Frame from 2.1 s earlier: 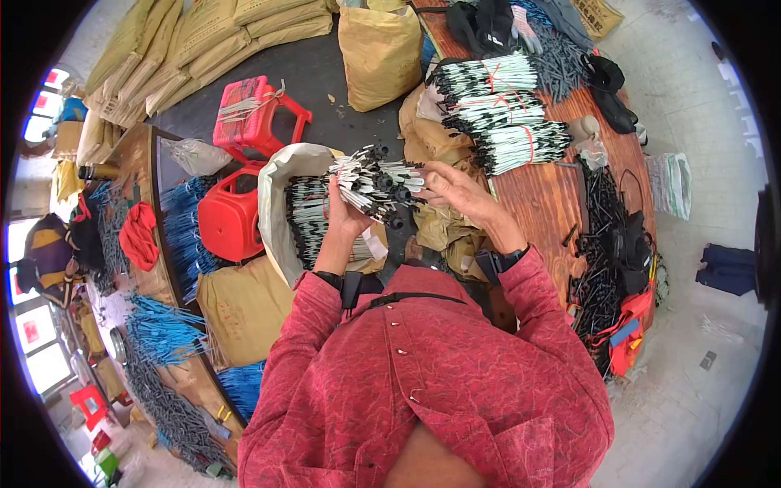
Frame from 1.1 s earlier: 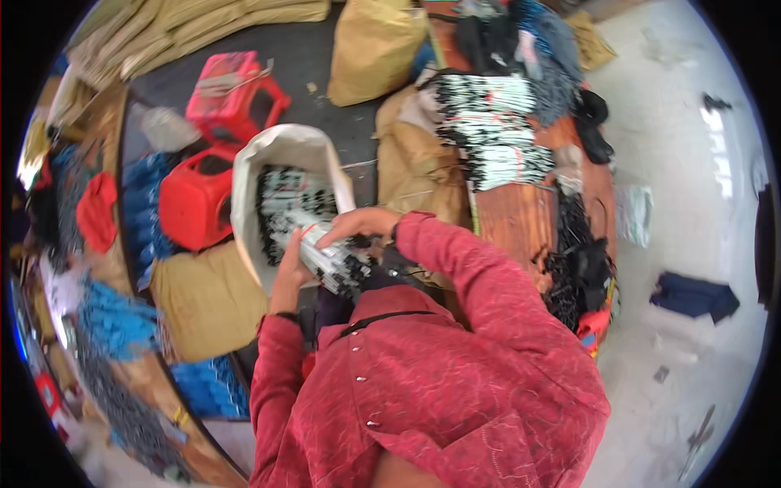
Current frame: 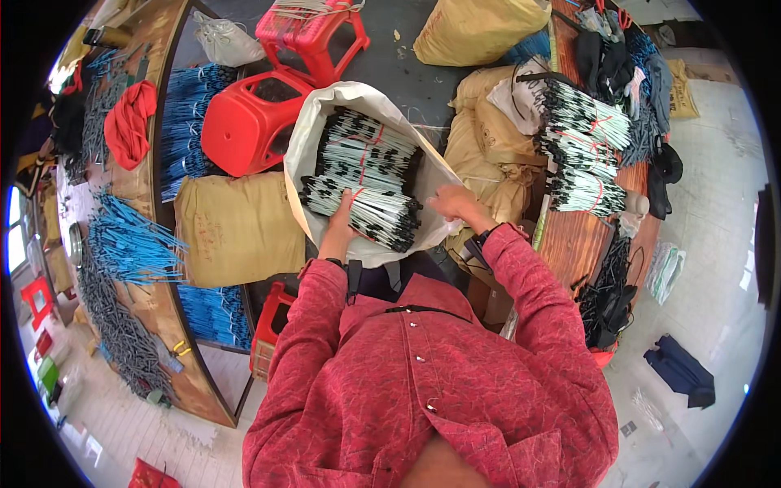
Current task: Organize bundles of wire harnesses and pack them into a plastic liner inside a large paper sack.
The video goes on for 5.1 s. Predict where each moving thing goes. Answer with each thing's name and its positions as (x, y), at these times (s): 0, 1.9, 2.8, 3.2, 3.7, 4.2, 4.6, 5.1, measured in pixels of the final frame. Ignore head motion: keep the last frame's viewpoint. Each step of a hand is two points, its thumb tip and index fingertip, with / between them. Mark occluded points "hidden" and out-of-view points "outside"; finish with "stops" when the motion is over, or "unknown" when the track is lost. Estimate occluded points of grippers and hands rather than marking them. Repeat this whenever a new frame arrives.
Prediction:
tied bundle of white wires with black ends: (362, 210) (358, 204) (365, 212) (365, 209) (377, 215) stops
tied bundle of white wires with black ends: (587, 194) (585, 219) (587, 222) (558, 185) (406, 201) (403, 191) (385, 186) (390, 171)
left hand: (347, 189)/(360, 194) (360, 210)/(353, 202) (362, 195)/(323, 204) (367, 193)/(351, 182) (373, 205)/(370, 194) (375, 209)/(376, 195) (373, 208)/(370, 194) (370, 208)/(368, 195)
right hand: (429, 204)/(441, 206) (596, 224)/(584, 212) (576, 184)/(566, 167) (530, 191)/(515, 169) (422, 214)/(417, 191) (401, 199)/(410, 195) (371, 184)/(380, 182) (377, 182)/(389, 163)

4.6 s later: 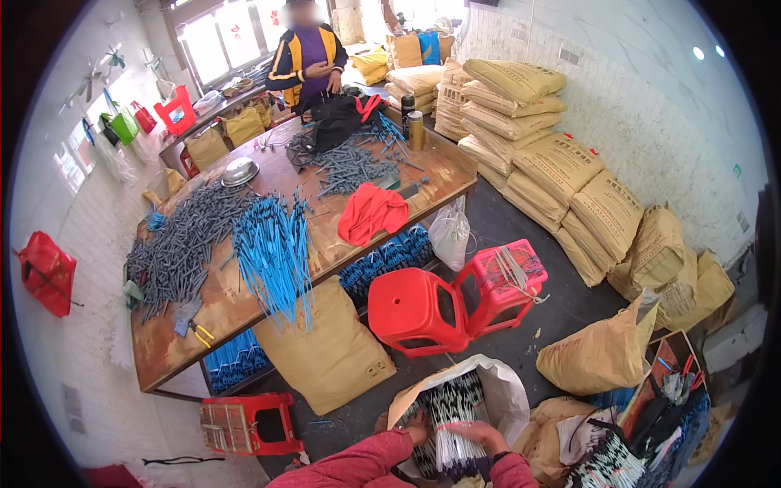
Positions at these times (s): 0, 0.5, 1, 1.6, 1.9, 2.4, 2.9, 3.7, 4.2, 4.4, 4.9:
tied bundle of white wires with black ends: (455, 436) (464, 429) (445, 412) (439, 429) (439, 426) (433, 418) stops
tied bundle of white wires with black ends: (598, 478) (598, 478) (598, 478) (598, 478) (598, 478) (598, 478) (598, 478) outside outside outside outside
left hand: (424, 438)/(430, 428) (424, 437)/(430, 428) (414, 437)/(419, 429) (408, 445)/(420, 432) (426, 439)/(452, 411) (394, 434)/(428, 411) (420, 421)/(438, 403) (412, 430)/(438, 411) (410, 415)/(437, 402) (414, 414)/(433, 405) (417, 410)/(441, 401)
right hand: (451, 428)/(453, 430) (453, 429)/(467, 423) (439, 425)/(457, 413) (434, 438)/(453, 423) (424, 441)/(444, 425) (433, 426)/(436, 427) outside outside outside outside outside

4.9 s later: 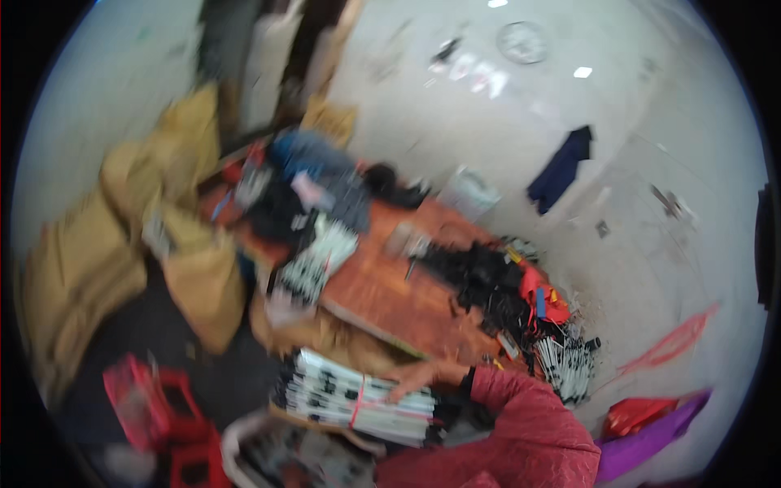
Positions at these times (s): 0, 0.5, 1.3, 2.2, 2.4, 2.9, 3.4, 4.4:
tied bundle of white wires with black ends: (358, 399) (312, 462) (274, 453) (279, 442) (283, 441) (279, 440) (273, 454) (278, 443)
left hand: (306, 464)/(287, 447) (316, 464)/(299, 456) (325, 453)/(299, 447) (305, 444)/(287, 454) (315, 448)/(297, 452) (314, 435)/(286, 417) (305, 424)/(283, 415) (292, 431)/(278, 430)
right hand: (389, 404)/(371, 386) (347, 451)/(336, 437) (326, 437)/(315, 424) (318, 416)/(315, 412) (322, 411)/(318, 406) (319, 401)/(320, 398) (330, 420)/(329, 420) (257, 435)/(244, 420)

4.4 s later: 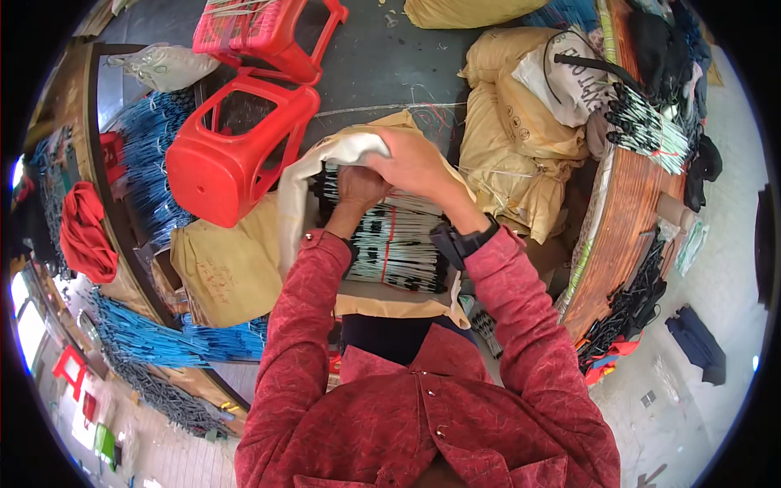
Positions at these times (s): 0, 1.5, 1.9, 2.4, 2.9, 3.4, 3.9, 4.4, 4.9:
tied bundle of white wires with black ends: (372, 189) hidden (377, 197) (380, 183) (383, 164) stops
brown paper sack with white liner: (376, 220) (382, 192) (401, 201) (375, 200) (401, 210) (364, 213) (389, 215) (380, 212) (380, 212)
left hand: (393, 182)/(379, 162) (401, 187)/(397, 170) (393, 191)/(390, 171) (384, 204)/(382, 180) (419, 242)/(428, 201) (407, 276)/(423, 243) (402, 270)/(417, 221) (390, 257)/(403, 228) (392, 264)/(393, 219)
right hand: (370, 168)/(372, 132) (433, 195)/(430, 207) (451, 166)/(450, 183) (416, 204)/(426, 210) (470, 200)/(484, 186) (436, 266)/(448, 270) (477, 259)/(489, 260) (387, 192)/(380, 150) (383, 195)/(370, 150)

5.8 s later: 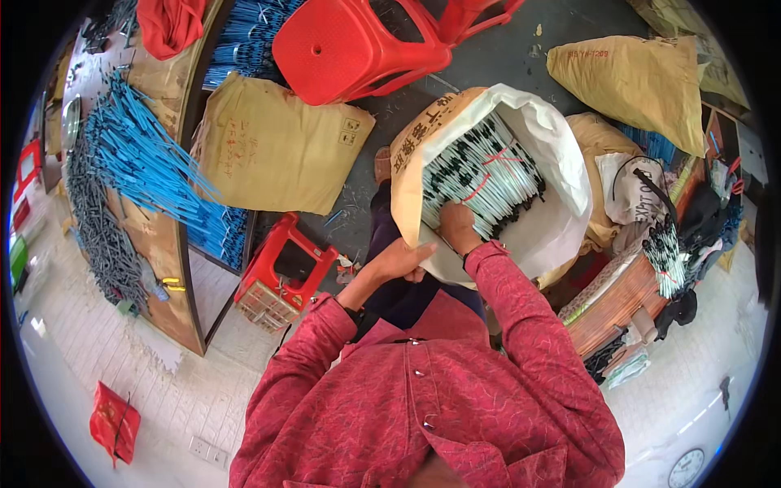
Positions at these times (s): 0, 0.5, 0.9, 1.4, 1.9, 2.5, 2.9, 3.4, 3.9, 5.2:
tied bundle of white wires with black ends: (665, 256) (665, 256) (665, 256) (665, 256) (656, 244) (666, 270) (642, 296) (509, 302) (482, 228) hidden
brown paper sack with white liner: (491, 185) (495, 189) (510, 194) (497, 191) (490, 187) (492, 184) (511, 198) (488, 194) (487, 207) (497, 209)
left hand: (431, 254)/(418, 269) (436, 262)/(417, 277) (416, 238)/(387, 245) (463, 230)/(443, 222) (475, 281)/(464, 271) (470, 278)/(463, 271) (524, 163)/(539, 150) (539, 130)/(542, 118) (524, 159)/(515, 150) (502, 223)/(501, 218)
right hand: (440, 228)/(451, 218) (447, 219)/(455, 212) (481, 218)/(488, 211) (593, 298)/(587, 296) (666, 260)/(652, 246) (669, 288)/(664, 271) (645, 321)/(643, 304) (529, 325)/(519, 297) (495, 243)/(471, 234) (443, 181)/(449, 173)

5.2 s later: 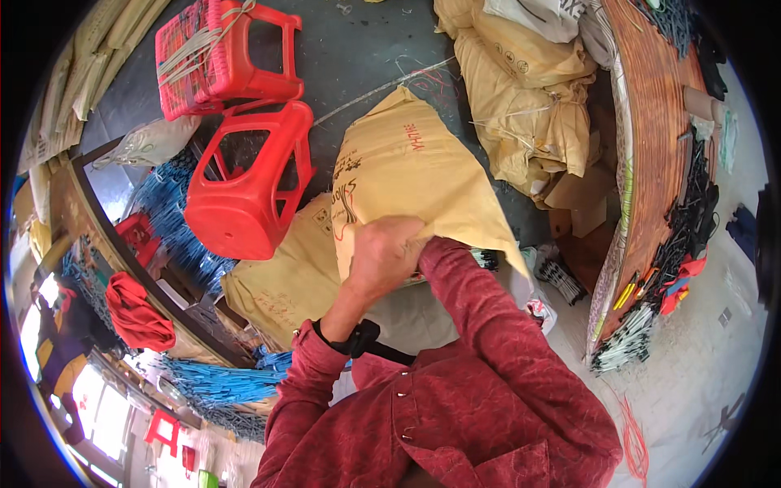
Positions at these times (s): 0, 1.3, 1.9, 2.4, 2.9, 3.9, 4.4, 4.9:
tied bundle of white wires with black ends: hidden (415, 241) (433, 237) (421, 253) (403, 233) (429, 230) (431, 226) (432, 221)
brown paper sack with white liner: (421, 213) (426, 241) (423, 241) (416, 238) (418, 230) (408, 224) (404, 218) (422, 218)
left hand: (422, 237)/(417, 234) (405, 182)/(405, 187) (403, 190)/(398, 190) (412, 227)/(405, 225) (392, 217)/(383, 190) (421, 208)/(413, 164) unknown
right hand: (376, 228)/(377, 213) (417, 272)/(408, 240) (407, 222)/(397, 185) (402, 196)/(393, 179) (366, 178)/(363, 157) (477, 174)/(477, 170) (465, 209)/(465, 207) (499, 157)/(504, 158)

